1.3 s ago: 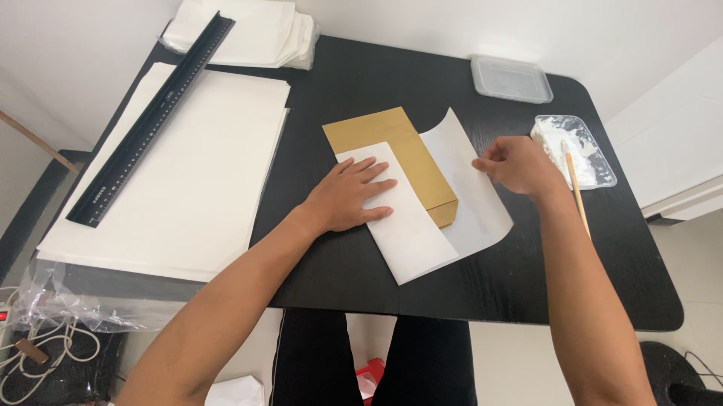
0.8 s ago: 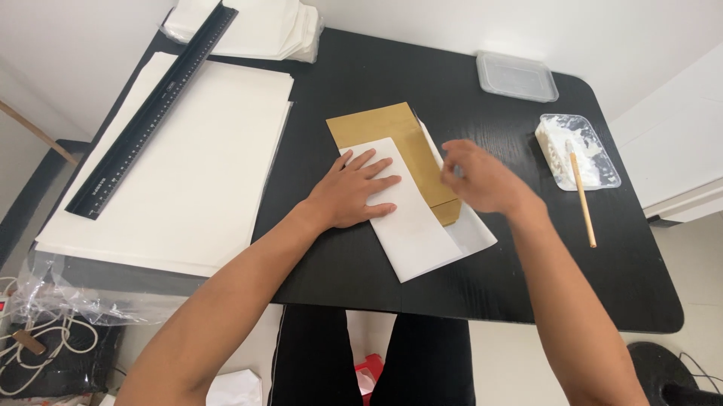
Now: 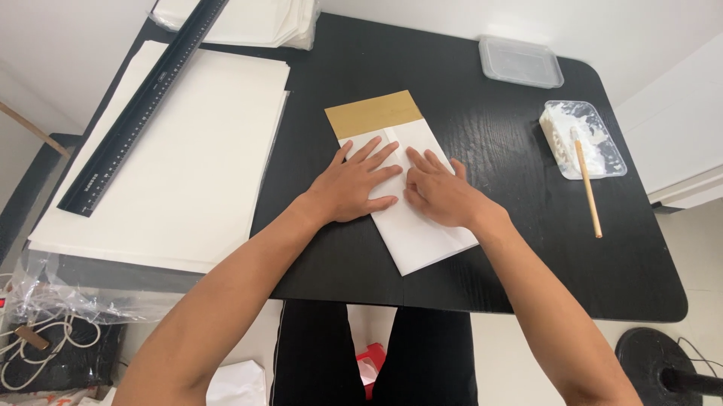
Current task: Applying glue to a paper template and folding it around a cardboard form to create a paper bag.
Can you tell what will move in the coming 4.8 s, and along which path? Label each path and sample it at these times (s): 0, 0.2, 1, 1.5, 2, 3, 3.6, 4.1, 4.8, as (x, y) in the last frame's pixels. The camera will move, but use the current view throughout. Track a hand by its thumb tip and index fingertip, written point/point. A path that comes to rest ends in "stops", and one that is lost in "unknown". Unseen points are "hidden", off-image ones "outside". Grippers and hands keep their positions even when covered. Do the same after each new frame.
white paper sheet: (409, 203) (409, 201) (414, 195) (416, 192) (408, 187) stops
brown cardboard form: (374, 116) (375, 115) (380, 113) (380, 110) (390, 106) (394, 108) stops
left hand: (399, 199)/(405, 168) (399, 199)/(404, 169) (387, 187)/(393, 178) (388, 185)/(395, 176) (373, 171)/(372, 156) (378, 175)/(384, 159) (378, 176)/(386, 160) (378, 176)/(385, 165) (353, 271)/(366, 246)
right hand: (407, 196)/(416, 198) (400, 199)/(408, 197) (444, 161)/(432, 133) (423, 182)/(406, 159) (437, 162)/(416, 150) (416, 177)/(404, 157) (423, 172)/(410, 143) (413, 180)/(400, 154) (412, 179)/(401, 155)

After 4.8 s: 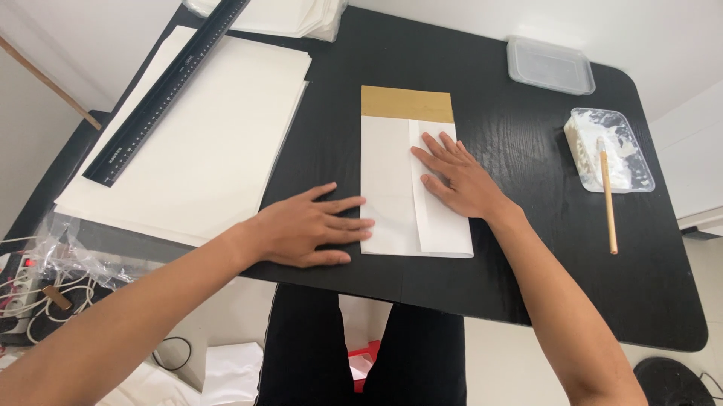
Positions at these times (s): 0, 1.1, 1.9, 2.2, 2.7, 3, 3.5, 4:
white paper sheet: (412, 185) (422, 192) (420, 193) (419, 194) (419, 194) (418, 193) (419, 194) (447, 202)
brown cardboard form: (407, 105) (390, 109) (386, 112) (386, 113) (385, 113) (385, 113) (386, 114) (395, 115)
left hand: (351, 262)/(367, 238) (385, 199)/(397, 190) (385, 178)/(409, 171) (393, 174)/(415, 174) (391, 176)/(412, 174) (391, 176)/(411, 174) (384, 170)/(436, 167) (405, 160)/(422, 166)
right hand: (420, 176)/(412, 151) (437, 169)/(439, 144) (430, 173)/(429, 149) (431, 176)/(446, 152) (444, 235)/(477, 207) (459, 275)/(493, 242) (460, 295)/(475, 253) (521, 262)/(553, 221)

